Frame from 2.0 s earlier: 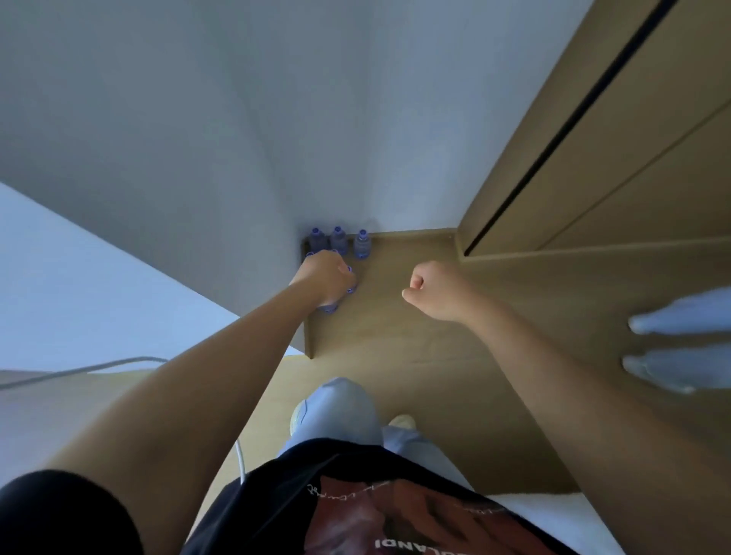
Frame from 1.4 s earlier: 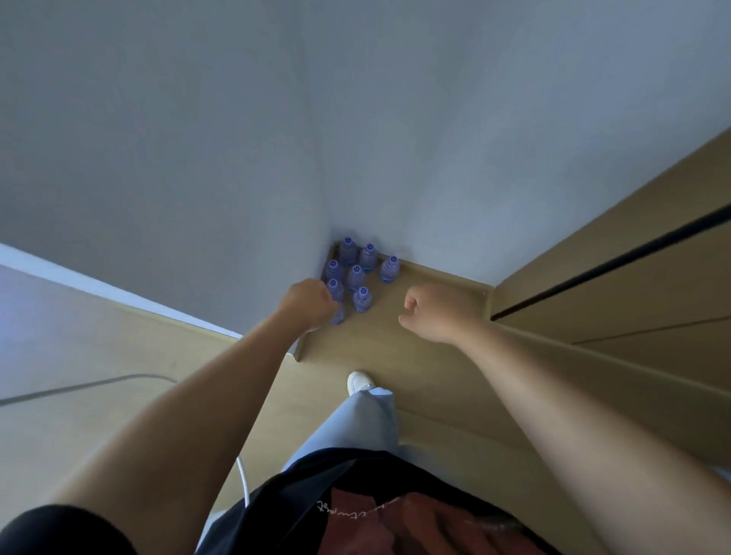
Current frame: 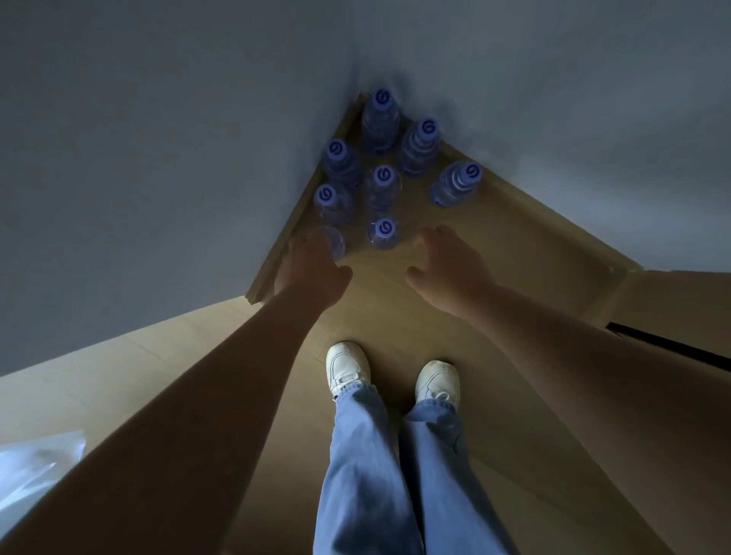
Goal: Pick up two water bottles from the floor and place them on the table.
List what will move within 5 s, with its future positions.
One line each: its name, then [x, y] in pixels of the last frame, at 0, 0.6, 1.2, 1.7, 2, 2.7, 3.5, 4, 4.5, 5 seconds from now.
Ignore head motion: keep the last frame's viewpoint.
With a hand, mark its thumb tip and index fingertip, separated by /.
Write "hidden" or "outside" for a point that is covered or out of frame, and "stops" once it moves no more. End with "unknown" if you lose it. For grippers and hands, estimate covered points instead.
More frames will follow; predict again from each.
clear water bottle with purple cap: [332, 243] [333, 242] [333, 269] [321, 357] outside hidden hidden hidden hidden hidden
clear water bottle with purple cap: [384, 232] [382, 232] [386, 259] [380, 336] outside hidden hidden hidden hidden hidden
left hand: [344, 265]/[324, 234] [333, 253]/[320, 224] [332, 287]/[320, 259] [301, 437]/[273, 396] unknown
right hand: [408, 261]/[414, 237] [383, 244]/[382, 214] [381, 265]/[383, 246] [364, 408]/[377, 356] unknown

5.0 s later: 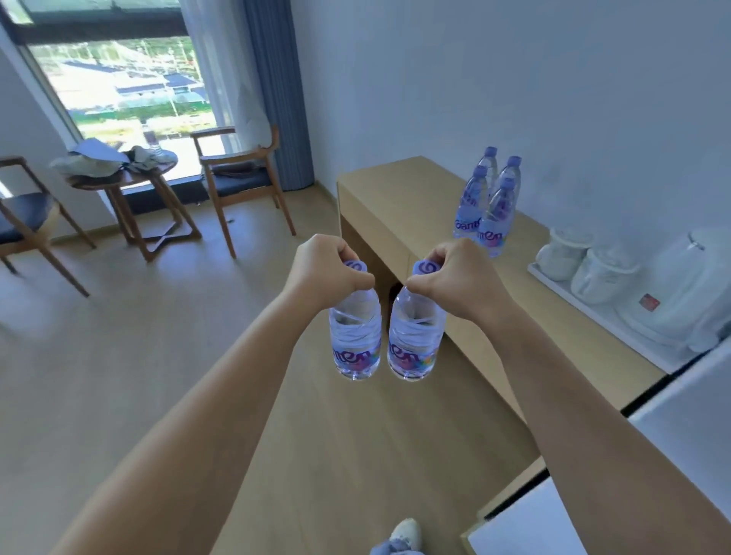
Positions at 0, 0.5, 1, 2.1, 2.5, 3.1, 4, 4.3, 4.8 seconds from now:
clear water bottle with purple cap: [355, 323] [402, 205] [407, 165] [430, 170] [429, 180] [429, 180] hidden hidden hidden
clear water bottle with purple cap: [416, 324] [444, 226] [433, 187] [455, 188] [457, 190] [457, 190] hidden hidden hidden
left hand: [368, 280]/[354, 274] [413, 181]/[405, 175] [421, 155]/[418, 147] [444, 161]/[441, 157] [459, 146]/[458, 144] [471, 270]/[471, 263] outside outside unknown
right hand: [410, 282]/[425, 282] [444, 195]/[457, 191] [438, 164]/[449, 152] [461, 164]/[463, 158] [467, 157]/[470, 162] [462, 287]/[465, 296] outside outside unknown

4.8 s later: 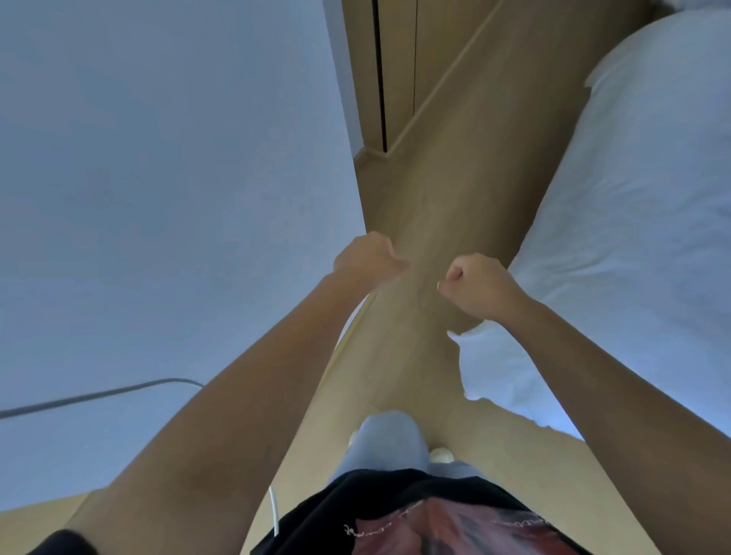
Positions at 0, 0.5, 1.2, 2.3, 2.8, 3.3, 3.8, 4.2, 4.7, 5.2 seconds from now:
clear water bottle with purple cap: hidden hidden hidden [329, 222] [329, 222] [329, 222] [329, 227] [337, 207] [348, 175] [364, 103]
clear water bottle with purple cap: hidden hidden [325, 210] [325, 210] [325, 210] [325, 210] [325, 218] [333, 209] [344, 160] [350, 90]
left hand: [398, 260]/[390, 261] [404, 157]/[399, 162] [396, 91]/[397, 93] [326, 140]/[326, 153] [333, 193]/[331, 202] [330, 223]/[324, 227] [327, 228]/[322, 233] unknown
right hand: [443, 279]/[447, 283] [431, 162]/[435, 168] [424, 61]/[425, 68] [342, 112]/[343, 116] [331, 180]/[332, 178] [327, 206]/[321, 208] [325, 215]/[321, 218] [334, 207]/[330, 209] [346, 161]/[339, 161] [353, 92]/[346, 91]

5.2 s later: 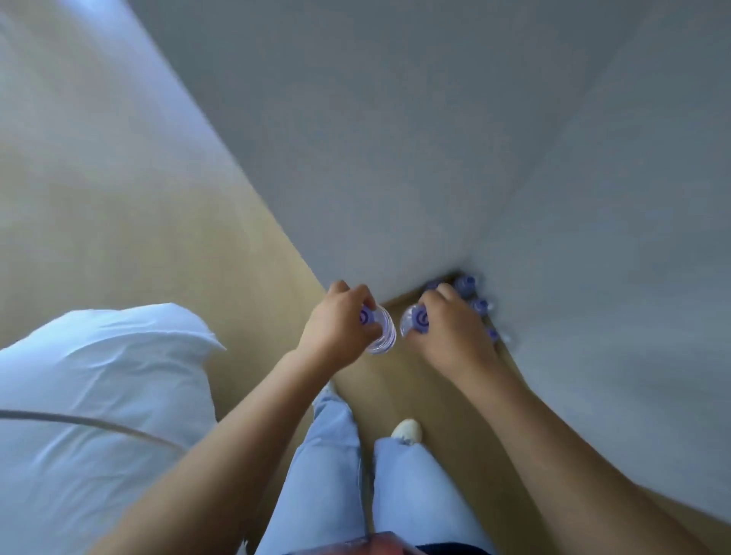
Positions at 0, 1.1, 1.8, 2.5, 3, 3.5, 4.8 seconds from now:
clear water bottle with purple cap: [378, 327] outside outside outside outside outside outside
clear water bottle with purple cap: [416, 322] outside outside outside outside outside outside
left hand: [374, 322]/[371, 305] outside outside outside outside outside outside
right hand: [413, 326]/[421, 315] outside outside outside outside outside outside

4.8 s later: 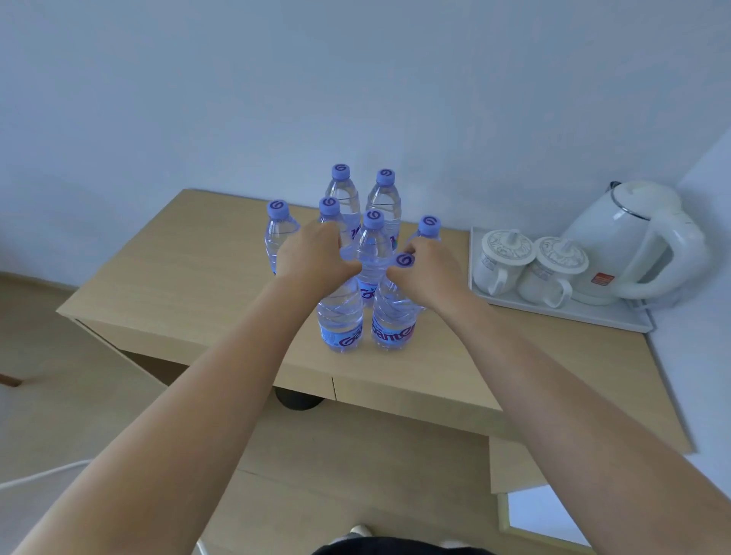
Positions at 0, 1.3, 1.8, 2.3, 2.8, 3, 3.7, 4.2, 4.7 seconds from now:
left hand: [350, 257]/[334, 250] outside outside outside outside outside outside outside outside
right hand: [396, 267]/[406, 267] outside outside outside outside outside outside outside outside

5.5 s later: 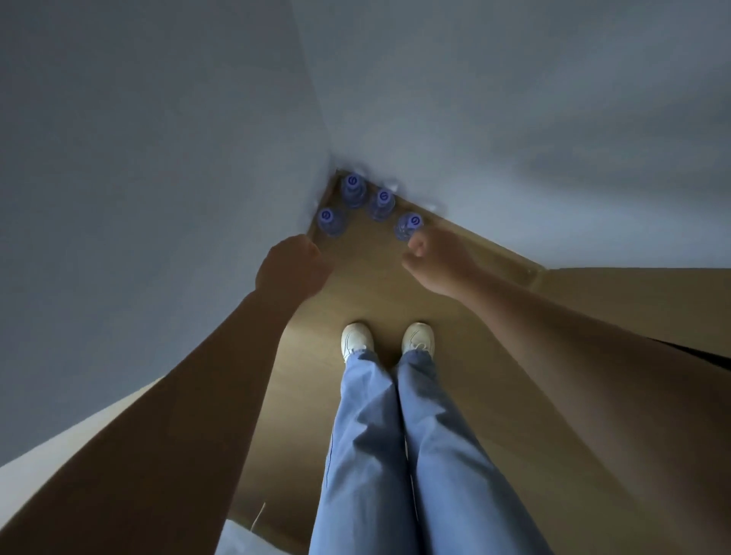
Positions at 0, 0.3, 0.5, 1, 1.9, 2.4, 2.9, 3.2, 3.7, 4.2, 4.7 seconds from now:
clear water bottle with purple cap: [330, 221] [330, 221] [330, 221] [338, 220] [349, 260] [285, 342] outside outside outside hidden hidden
clear water bottle with purple cap: [409, 227] [409, 227] [409, 227] [399, 226] [371, 257] [320, 334] outside outside outside hidden hidden
left hand: [317, 258]/[311, 249] [336, 232]/[329, 222] [340, 233]/[327, 222] [342, 223]/[331, 211] [349, 266]/[342, 256] [273, 381]/[249, 360] outside outside unknown
right hand: [406, 255]/[411, 259] [398, 240]/[404, 240] [405, 233]/[409, 224] [406, 230]/[405, 215] [366, 250]/[364, 242] [300, 369]/[318, 351] outside outside unknown

